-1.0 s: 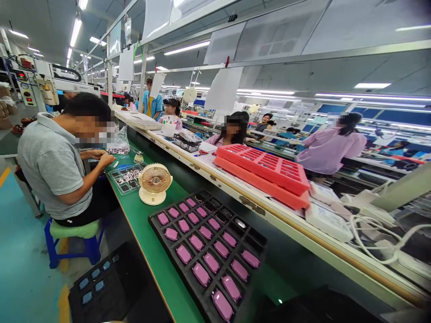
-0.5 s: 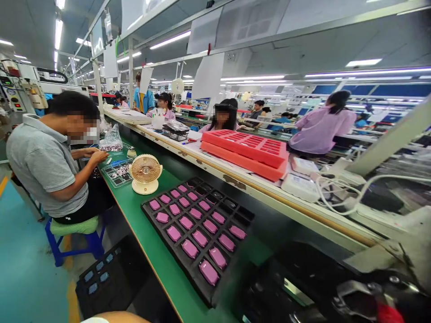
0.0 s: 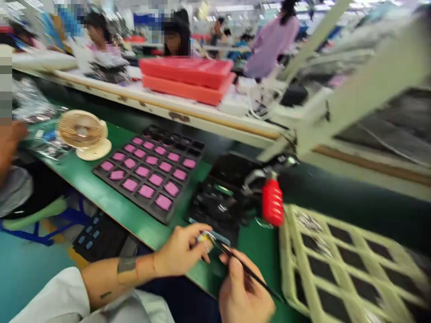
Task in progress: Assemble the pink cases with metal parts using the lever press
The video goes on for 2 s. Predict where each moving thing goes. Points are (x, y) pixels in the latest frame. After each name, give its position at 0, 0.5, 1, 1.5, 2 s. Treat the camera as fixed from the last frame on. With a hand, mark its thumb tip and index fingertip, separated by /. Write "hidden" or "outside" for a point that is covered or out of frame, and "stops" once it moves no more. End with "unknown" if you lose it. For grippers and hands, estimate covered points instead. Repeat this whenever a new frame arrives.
black tweezers: (244, 267) (237, 280) (241, 282) (267, 310) (230, 266)
pink case: (205, 240) (207, 245) (202, 238) (199, 235) (196, 240)
left hand: (214, 248)/(215, 234) (212, 248)/(213, 235) (207, 241)/(207, 228) (203, 233)/(201, 224) (201, 243)/(195, 225)
right hand: (232, 262)/(233, 256) (230, 262)/(227, 258) (244, 271)/(239, 264) (277, 304)/(263, 304) (251, 278)/(247, 260)

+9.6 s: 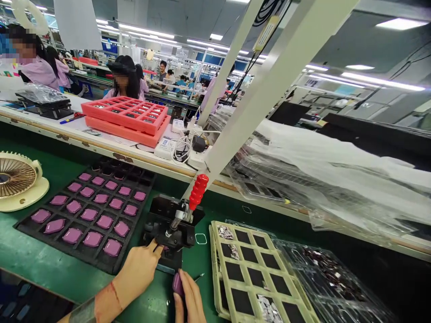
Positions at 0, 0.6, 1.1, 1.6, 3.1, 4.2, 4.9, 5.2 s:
black tweezers: (198, 276) (198, 276) (198, 276) (198, 276) (156, 280) (166, 271) (180, 278) (183, 276)
red press lever: (198, 192) (198, 192) (175, 223) (181, 239) (176, 240) stops
pink case: (178, 284) (128, 260) (107, 238) (136, 179) (143, 182) stops
pink case: hidden hidden hidden hidden (122, 250) (131, 264) (143, 279) (142, 283)
left hand: (153, 252)/(164, 243) (127, 258)/(129, 252) (100, 239)/(102, 230) (138, 178)/(137, 175) (126, 252)/(128, 236) (134, 266)/(138, 248) (143, 280)/(143, 265) (143, 287)/(143, 269)
right hand: (180, 291)/(180, 271) (203, 229)/(214, 207) (159, 243)/(153, 242) (173, 268)/(187, 253) (143, 271)/(140, 263) (155, 272)/(156, 264) (185, 275)/(180, 265) (251, 287)/(243, 276)

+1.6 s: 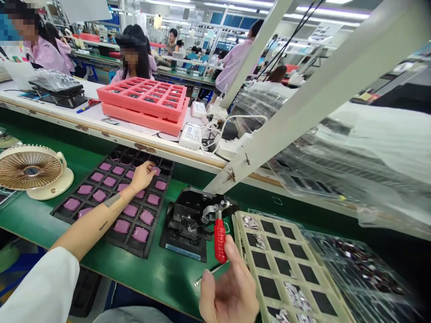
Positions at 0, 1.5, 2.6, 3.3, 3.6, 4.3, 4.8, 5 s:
black tweezers: (211, 271) (195, 279) (202, 268) (207, 269) (209, 266) stops
pink case: hidden (153, 243) (163, 257) (172, 268) (171, 270) (176, 272) (174, 277) (172, 274)
left hand: (158, 170)/(155, 166) (158, 246)/(156, 230) (167, 260)/(167, 241) (173, 269)/(170, 253) (173, 275)/(170, 257) (177, 279)/(173, 264) (173, 282)/(173, 271) (173, 278)/(172, 264)
right hand: (211, 266)/(235, 259) (178, 266)/(176, 260) (188, 266)/(188, 259) (213, 265)/(207, 255) (285, 282)/(273, 269) (282, 274)/(286, 270) (271, 265)/(279, 260) (284, 266)/(286, 264)

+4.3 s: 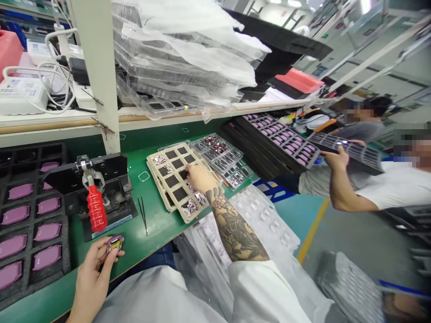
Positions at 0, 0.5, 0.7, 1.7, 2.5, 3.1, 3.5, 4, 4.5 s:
pink case: (115, 243) (114, 249) (111, 249) (108, 242) (116, 250) (121, 243) (132, 240) (125, 241) (123, 240)
pink back cover: hidden hidden hidden hidden hidden hidden hidden (257, 230) (145, 231)
left hand: (116, 249)/(112, 239) (114, 254)/(114, 244) (110, 253)/(110, 240) (115, 241)/(121, 239) (121, 245)/(120, 256) (126, 245)/(126, 240) (139, 247)/(134, 236) (133, 243)/(121, 226) (122, 248)/(122, 225)
right hand: (186, 177)/(188, 173) (180, 176)/(183, 169) (184, 172)/(185, 170) (114, 231)/(109, 234) (114, 264)/(109, 240) (130, 259)/(132, 230) (236, 235)/(235, 226) (266, 230)/(258, 226) (151, 236)/(145, 228)

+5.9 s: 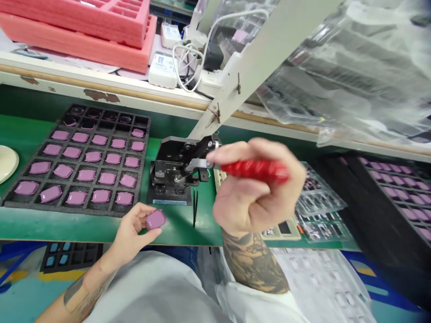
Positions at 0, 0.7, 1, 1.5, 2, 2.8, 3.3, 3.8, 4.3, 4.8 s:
black tweezers: (195, 207) (195, 207) (195, 207) (195, 207) (195, 207) (199, 212) (201, 216) (211, 219) (201, 227) (199, 219)
red press lever: (256, 170) (264, 114) (264, 114) (264, 114) (239, 146) (208, 186) stops
pink case: hidden hidden (176, 197) (189, 204) (127, 190) hidden hidden (121, 132) stops
pink case: (156, 220) (155, 207) (162, 194) (166, 190) (170, 186) hidden hidden hidden hidden hidden
pink case: hidden hidden hidden hidden hidden hidden hidden (115, 172) (161, 209) (167, 212)
left hand: (162, 229)/(157, 215) (152, 212)/(157, 198) (159, 200)/(164, 190) (170, 205)/(178, 192) (127, 192)/(126, 181) (128, 125)/(124, 119) (130, 113)/(126, 112) (117, 175)/(118, 166) (164, 207)/(164, 202) (170, 213)/(173, 205)
right hand: (235, 180)/(231, 138) (176, 192)/(166, 187) (181, 203)/(174, 189) (191, 211)/(188, 195) unknown

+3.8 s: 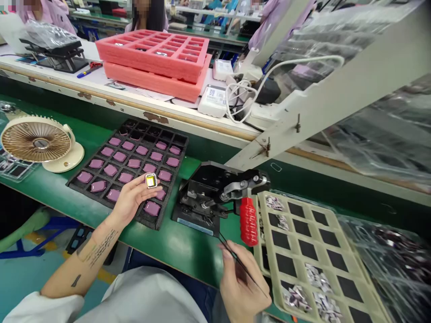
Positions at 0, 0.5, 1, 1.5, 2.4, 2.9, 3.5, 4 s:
black tweezers: (241, 264) (230, 269) (228, 258) (243, 259) (231, 244) (231, 244) (231, 244) hidden
pink case: (151, 181) (186, 230) (192, 236) (195, 233) (189, 242) (190, 245) (193, 242) (199, 243)
pink back cover: hidden hidden hidden hidden hidden outside outside (214, 251)
left hand: (152, 185)/(154, 176) (190, 230)/(191, 224) (196, 238)/(199, 231) (198, 235)/(199, 218) (195, 249)/(188, 234) (197, 252)/(189, 235) (200, 248)/(192, 230) (203, 245)/(202, 228)
right hand: (223, 251)/(226, 247) (215, 257)/(215, 252) (217, 251)/(216, 246) (234, 255)/(236, 248) (266, 287)/(263, 270) outside outside (216, 263)/(219, 250)

